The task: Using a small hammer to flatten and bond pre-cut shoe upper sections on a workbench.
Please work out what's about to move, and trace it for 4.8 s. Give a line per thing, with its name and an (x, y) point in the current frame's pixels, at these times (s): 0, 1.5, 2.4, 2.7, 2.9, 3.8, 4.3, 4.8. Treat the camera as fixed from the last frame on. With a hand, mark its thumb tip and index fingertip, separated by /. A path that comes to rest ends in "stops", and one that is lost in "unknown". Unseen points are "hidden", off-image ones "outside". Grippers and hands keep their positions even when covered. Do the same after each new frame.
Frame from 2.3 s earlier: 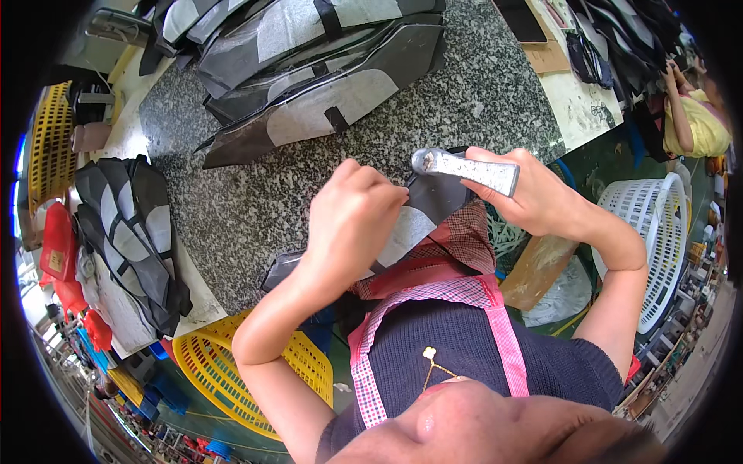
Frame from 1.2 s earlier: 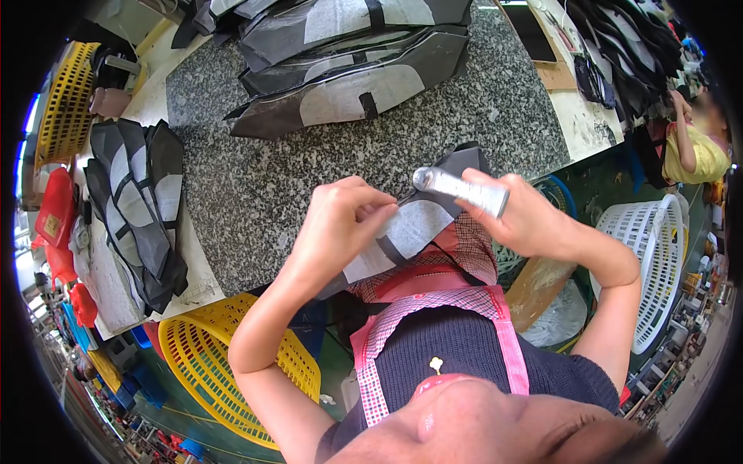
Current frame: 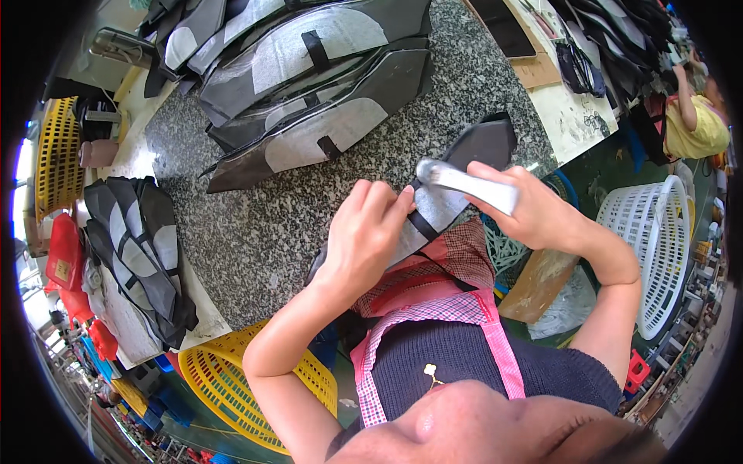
small metal hammer with wooden handle: (467, 184) (429, 218) (446, 236) (452, 238) (435, 224) (428, 251) (415, 245) (589, 92)
black and grey shoe upper section: (420, 218) (415, 236) (447, 207) (448, 203) (443, 203) (444, 209) (447, 197) (237, 147)
left hand: (405, 217)/(408, 194) (365, 273)/(365, 256) (384, 248)/(382, 236) (381, 256)/(380, 244) (375, 258)/(369, 243) (372, 270)/(368, 255) (412, 281)/(416, 254) (182, 266)/(154, 253)
right hand: (487, 187)/(477, 173) (436, 237)/(433, 227) (457, 247)/(453, 229) (454, 247)/(452, 232) (450, 246)/(451, 230) (431, 265)/(433, 245) (423, 254)/(425, 237) (606, 92)/(552, 112)

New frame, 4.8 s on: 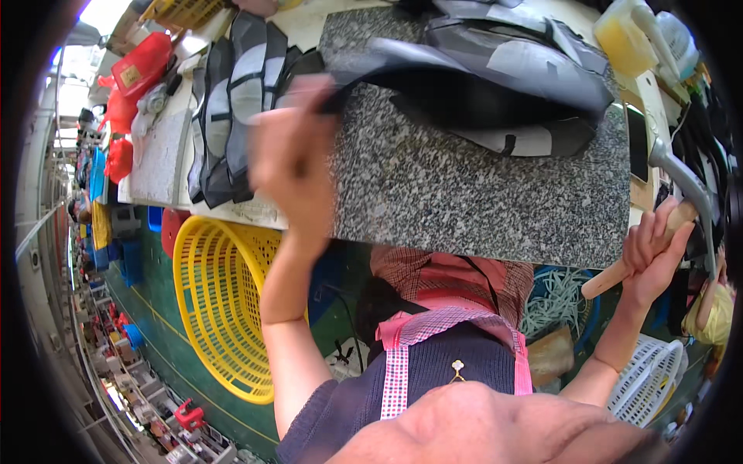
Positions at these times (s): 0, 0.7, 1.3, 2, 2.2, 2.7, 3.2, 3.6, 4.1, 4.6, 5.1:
small metal hammer with wooden handle: (673, 215) (535, 108) (580, 228) (559, 254) (561, 249) (587, 222) (552, 247) (568, 234) (534, 256) (543, 261) (538, 248)
black and grey shoe upper section: (464, 87) (223, 98) stops
black and grey shoe upper section: (509, 139) (507, 140) (478, 233) (478, 238) (478, 237) (476, 239) (481, 242) (480, 241) (480, 246) (472, 250) (468, 259)
left hand: (320, 133)/(318, 99) (507, 165)/(493, 129) (458, 233)/(454, 210) (514, 215)/(516, 210) (513, 219)/(517, 213) (499, 227)/(509, 221) (497, 233)/(510, 223) (491, 239)/(504, 225) (491, 238)/(497, 229) (477, 252)/(491, 234) (461, 249)/(474, 240)
right hand: (683, 220)/(648, 215) (538, 121)/(542, 127) (577, 244)/(572, 240) (564, 263)/(563, 261) (565, 261)/(562, 262) (578, 237)/(569, 226) (561, 254)/(562, 246) (562, 252)/(568, 241) (541, 261)/(552, 253) (542, 271)/(542, 248) (536, 267)/(543, 249)

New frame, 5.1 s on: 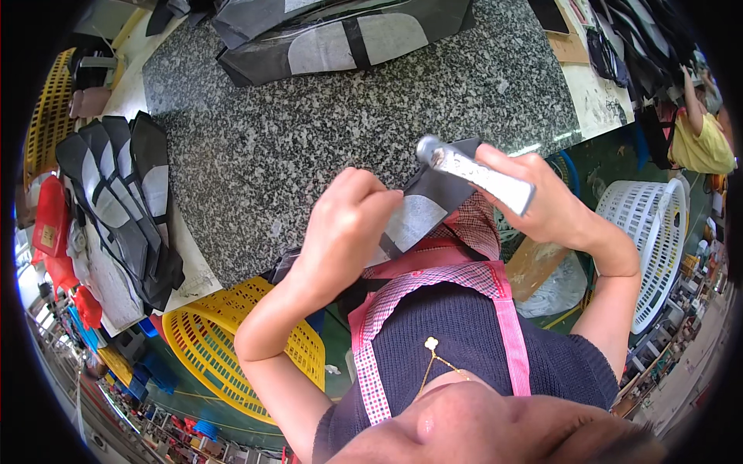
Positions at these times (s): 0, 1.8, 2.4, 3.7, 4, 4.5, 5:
small metal hammer with wooden handle: (475, 173) (467, 184) (474, 178) (460, 197) (450, 211) (447, 193) (456, 202)
black and grey shoe upper section: (389, 235) (442, 191) (445, 192) (477, 157) (477, 159) (466, 154) (468, 156)
left hand: (388, 214)/(397, 197) (402, 196)/(404, 183) (386, 236)/(392, 209) (392, 202)/(394, 178) (384, 206)/(387, 188) (373, 214)/(373, 202) (375, 219)/(367, 210)
right hand: (483, 195)/(481, 172) (479, 186)/(484, 170) (469, 200)/(468, 181) (473, 201)/(478, 185) (464, 215)/(473, 197) (453, 209)/(465, 192) (453, 229)/(454, 201)

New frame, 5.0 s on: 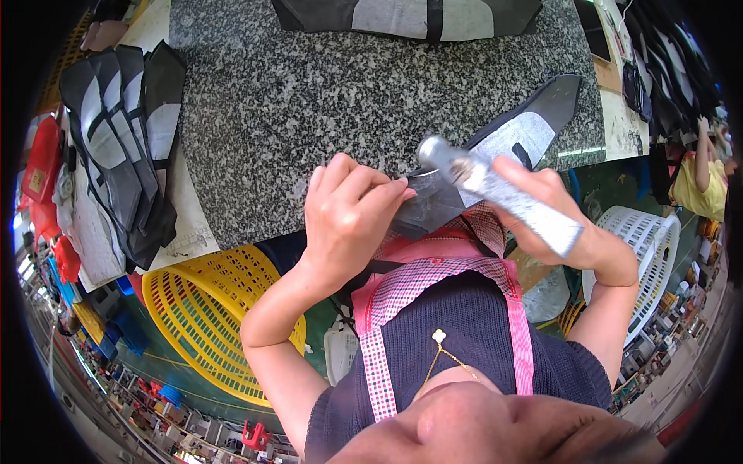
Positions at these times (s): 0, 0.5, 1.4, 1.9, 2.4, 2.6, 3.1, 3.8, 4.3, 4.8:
small metal hammer with wooden handle: (497, 193) (488, 193) (668, 109) outside outside outside (558, 157) (567, 159) (538, 165) (564, 149)
black and grey shoe upper section: (513, 151) (512, 151) (74, 119) (102, 137) stops
black and grey shoe upper section: (433, 20) (433, 20) (433, 20) (424, 15) (527, 119) (493, 187) (418, 189) (415, 204) (415, 208) (426, 204)
left hand: (406, 195)/(401, 185) (404, 203)/(402, 187) (114, 183)/(89, 165) (400, 24)/outside (535, 194)/(518, 159) (482, 204)/(457, 176) (477, 130)/(467, 80) (474, 144)/(488, 131) (468, 148)/(474, 131) (462, 164)/(481, 143)
right hand: (489, 219)/(496, 191) (479, 205)/(487, 188) (679, 120)/(634, 113) outside outside (564, 13)/(539, 8) (554, 174)/(557, 173) (570, 177)/(562, 168) (545, 172)/(538, 163) (557, 169)/(559, 149)

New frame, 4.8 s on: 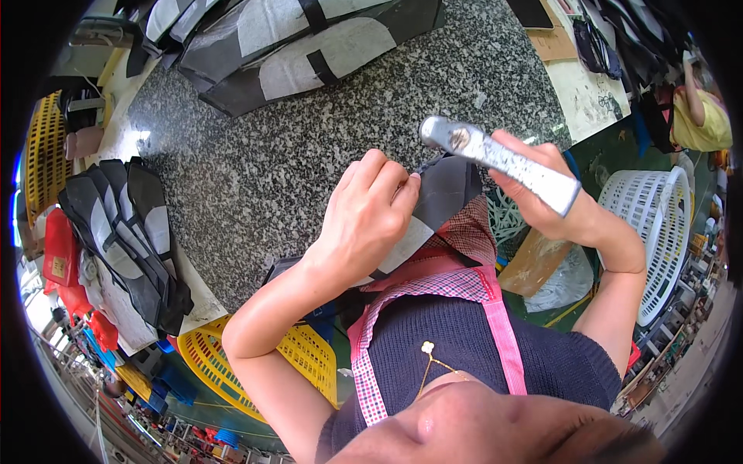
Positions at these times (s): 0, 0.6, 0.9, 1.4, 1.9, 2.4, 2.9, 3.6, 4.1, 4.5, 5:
small metal hammer with wooden handle: (499, 160) (484, 178) (464, 181) (464, 197) (496, 150) (492, 165) (506, 164) (487, 187) (434, 227) (454, 190) (497, 163)
black and grey shoe upper section: (377, 249) (375, 250) (375, 256) (380, 254) (418, 217) (413, 214) (413, 220) (417, 219) (422, 221) (425, 211) (458, 164)
left hand: (402, 204)/(415, 178) (404, 201)/(406, 191) (390, 217)/(395, 203) (386, 231)/(391, 211) (426, 166)/(422, 155) (410, 202)/(412, 176) (388, 216)/(398, 193) (385, 228)/(389, 212) (368, 243)/(368, 228) (372, 243)/(376, 226) (396, 215)/(396, 196)
right hand: (498, 183)/(492, 164) (485, 192)/(483, 177) (475, 200)/(473, 182) (466, 210)/(473, 195) (492, 168)/(492, 157) (497, 180)/(494, 163) (498, 188)/(491, 171) (466, 216)/(465, 202) (446, 230)/(450, 215) (463, 208)/(452, 194) (487, 188)/(484, 169)

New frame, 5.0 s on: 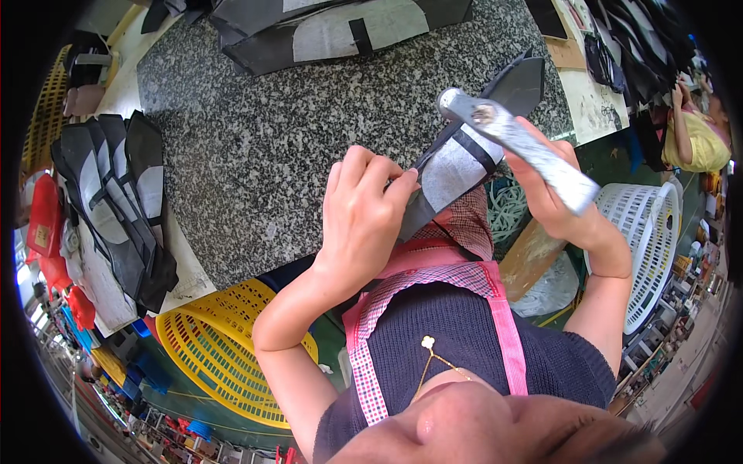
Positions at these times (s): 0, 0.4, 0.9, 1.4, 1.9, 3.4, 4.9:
small metal hammer with wooden handle: (517, 145) (466, 193) (475, 161) (460, 192) (437, 187) (494, 94) outside
black and grey shoe upper section: (472, 148) (470, 149) (466, 155) (469, 148) (467, 143) (444, 148) (112, 36)
left hand: (408, 193)/(411, 174) (403, 193)/(403, 173) (392, 195)/(391, 181) (380, 197)/(381, 182) (370, 197)/(365, 182) (388, 214)/(397, 174) unknown
right hand: (506, 168)/(503, 151) (481, 200)/(476, 181) (478, 187)/(473, 159) (454, 203)/(462, 188) (450, 207)/(453, 186) (509, 134)/(484, 135) outside/(453, 9)

